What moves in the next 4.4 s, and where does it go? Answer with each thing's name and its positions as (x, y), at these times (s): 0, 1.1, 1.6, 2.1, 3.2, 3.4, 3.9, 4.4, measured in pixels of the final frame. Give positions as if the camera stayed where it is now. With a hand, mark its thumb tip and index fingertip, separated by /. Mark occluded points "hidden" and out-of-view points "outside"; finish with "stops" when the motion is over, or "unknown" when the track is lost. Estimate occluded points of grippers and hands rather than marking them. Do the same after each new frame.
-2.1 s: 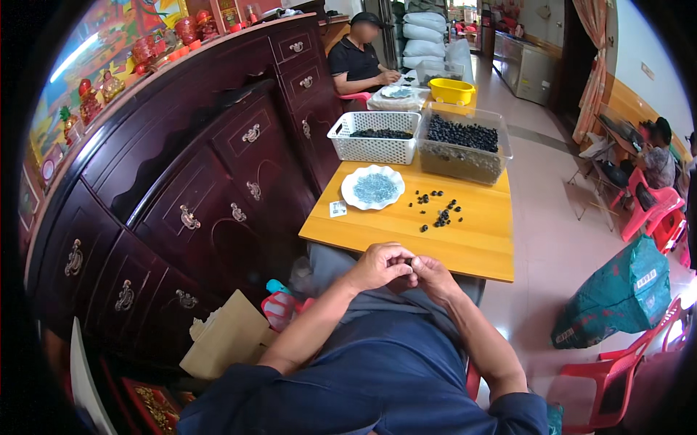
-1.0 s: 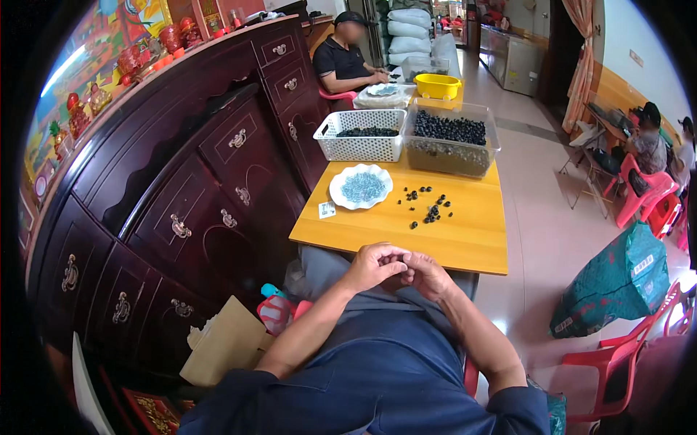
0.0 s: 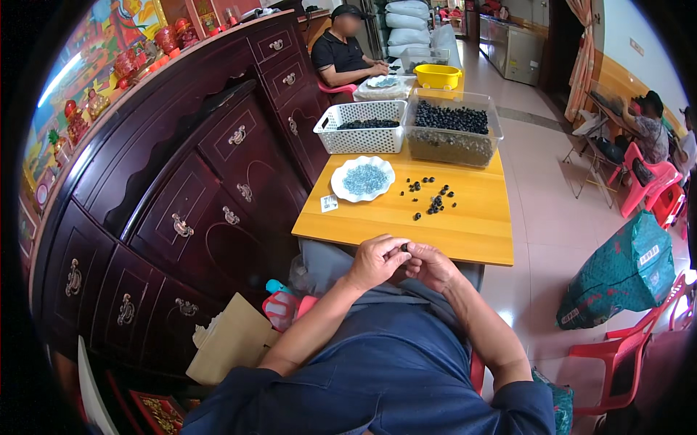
black plastic cap: (404, 248) (407, 238) (412, 230) (415, 213) (417, 228) stops
left hand: (407, 254)/(407, 242) (409, 241)/(410, 234) (416, 221)/(417, 209) (415, 203)/(419, 194) (366, 196)/(367, 190) (394, 196)/(396, 189) (430, 210)/(432, 204) (433, 206)/(431, 200)
right hand: (411, 245)/(407, 251) (421, 245)/(414, 247) (423, 248)/(415, 253) (416, 256)/(408, 258) (440, 223)/(438, 211) (444, 225)/(442, 216) (449, 227)/(448, 219) (454, 219)/(456, 212)

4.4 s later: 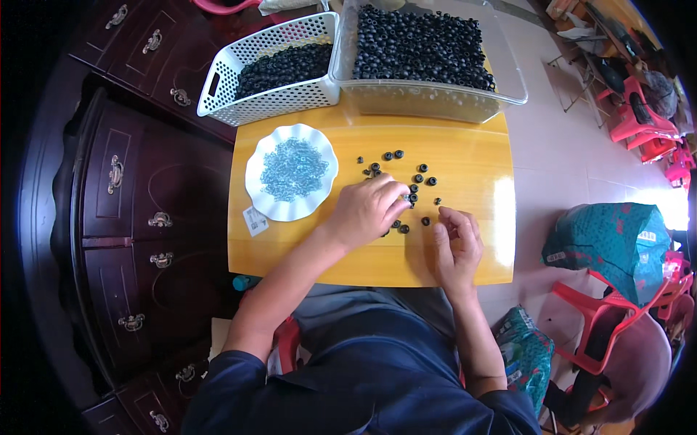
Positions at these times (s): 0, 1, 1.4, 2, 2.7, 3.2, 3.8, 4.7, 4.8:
small translucent blue plastic insert: (406, 197) (402, 227) (402, 228) (397, 223) (398, 229) stops
left hand: (406, 205)/(402, 196) (403, 233)/(401, 224) (402, 233)/(398, 226) (396, 225)/(392, 223) (390, 219)/(390, 226) (395, 236)/(393, 234) (391, 229)/(390, 231) (392, 236)/(395, 234) (392, 237)/(395, 234)
right hand: (438, 226)/(441, 213) (414, 224)/(405, 229) (410, 225)/(405, 231) (405, 220)/(401, 227) (402, 224)/(402, 223) (407, 233)/(401, 241) (405, 235)/(404, 233) (407, 237)/(403, 240) (408, 237)/(404, 241)

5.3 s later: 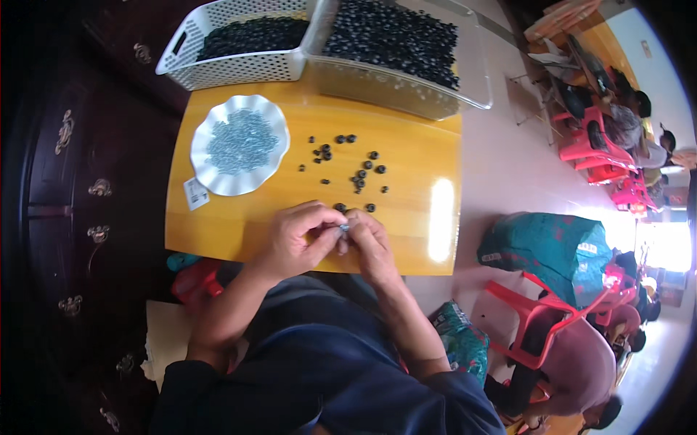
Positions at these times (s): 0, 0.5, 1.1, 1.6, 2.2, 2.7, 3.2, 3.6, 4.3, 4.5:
left hand: (335, 229)/(343, 224) (338, 225)/(341, 220) (337, 228)/(340, 225) (337, 229)/(338, 226) (333, 227)/(334, 225) (330, 228)/(328, 229) (329, 228)/(326, 227) (331, 225)/(331, 224) (334, 215)/(333, 216) (334, 201)/(330, 202)
right hand: (352, 222)/(341, 234) (353, 219)/(341, 224) (352, 223)/(345, 225) (348, 225)/(349, 225) (349, 231)/(350, 228) (343, 230)/(350, 224) (342, 229)/(346, 226) (348, 225)/(344, 225) (346, 226)/(351, 221) (360, 227)/(363, 225)

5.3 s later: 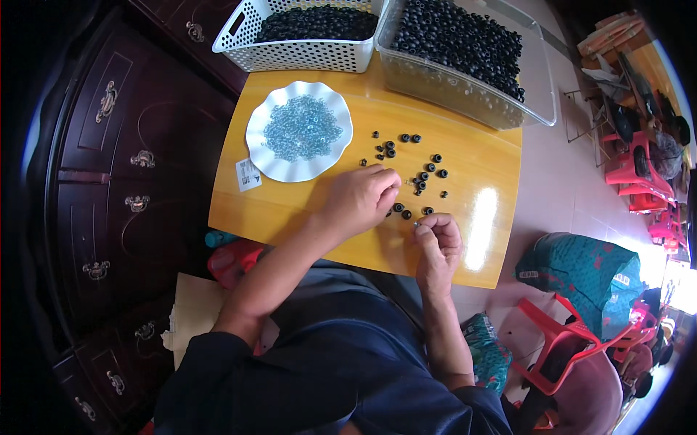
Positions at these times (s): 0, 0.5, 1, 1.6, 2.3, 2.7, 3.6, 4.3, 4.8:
small translucent blue plastic insert: (417, 224) (405, 228) (400, 234) (395, 237) (413, 230) (420, 233) (399, 230) (392, 230) hidden
left hand: (395, 191)/(393, 188) (397, 229)/(398, 223) (391, 235)/(394, 232) (387, 235)/(386, 235) (382, 209)/(380, 211) (402, 189)/(395, 186) (389, 233)/(391, 228) (386, 230)/(386, 228) (377, 226)/(375, 224)
right hand: (421, 228)/(423, 227) (410, 234)/(413, 229) (403, 239)/(397, 242) (397, 243)/(400, 242) (419, 233)/(414, 231) (425, 235)/(419, 236) (405, 231)/(396, 240) (449, 205)/(447, 201) (448, 180)/(452, 166)

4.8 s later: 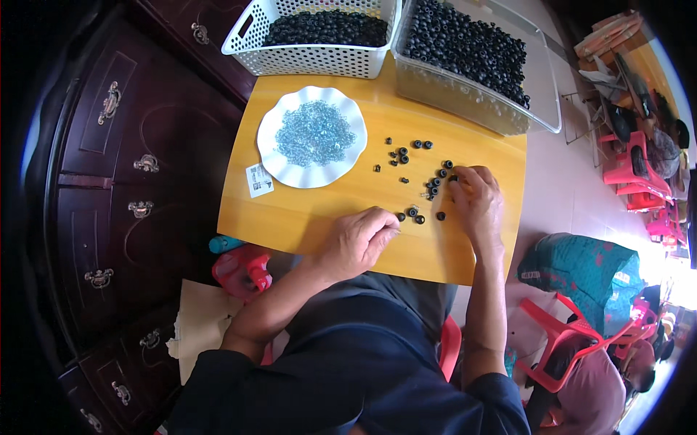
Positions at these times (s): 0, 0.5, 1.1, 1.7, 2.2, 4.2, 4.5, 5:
black plastic cap: (453, 178) (472, 196) (413, 238) (420, 237) (421, 238) (403, 246) (403, 247) (408, 239)
left hand: (392, 230)/(391, 228) (374, 219)/(373, 218) (367, 216)/(380, 194) (368, 209)/(371, 203) (384, 227)/(389, 221) (394, 244)/(395, 240) (393, 244)/(394, 244) (393, 240)/(401, 235)
right hand: (459, 184)/(462, 171) (469, 201)/(476, 194) (412, 246)/(417, 233) (420, 244)/(423, 232) (420, 245)/(424, 232) (401, 248)/(402, 243) (403, 251)/(405, 243) (409, 243)/(411, 235)

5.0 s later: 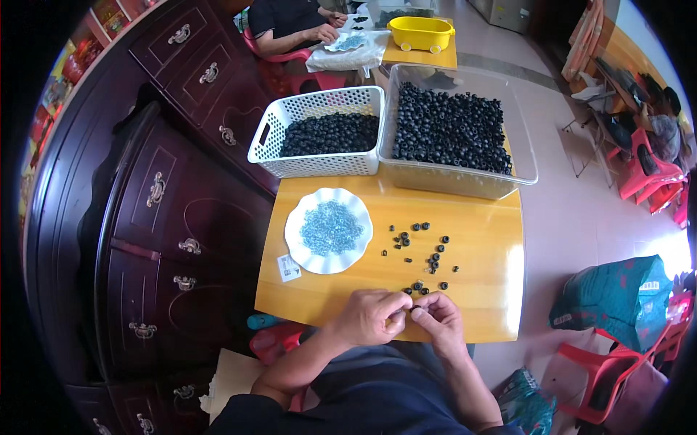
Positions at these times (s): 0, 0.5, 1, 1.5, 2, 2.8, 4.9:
black plastic cap: (413, 309) (417, 304) (420, 301) (423, 287) (425, 288) (418, 296) (419, 291)
left hand: (400, 311)/(405, 307) (413, 312)/(418, 298) (409, 305)/(408, 302) (417, 318)/(418, 315) (417, 323)/(421, 316) (405, 299)/(405, 293) (421, 323)/(426, 314)
right hand: (415, 312)/(417, 306) (419, 309)/(422, 302) (421, 306)/(426, 300) (434, 288)/(425, 282) (436, 289)/(424, 282) (431, 296)/(422, 286) (429, 293)/(419, 286)

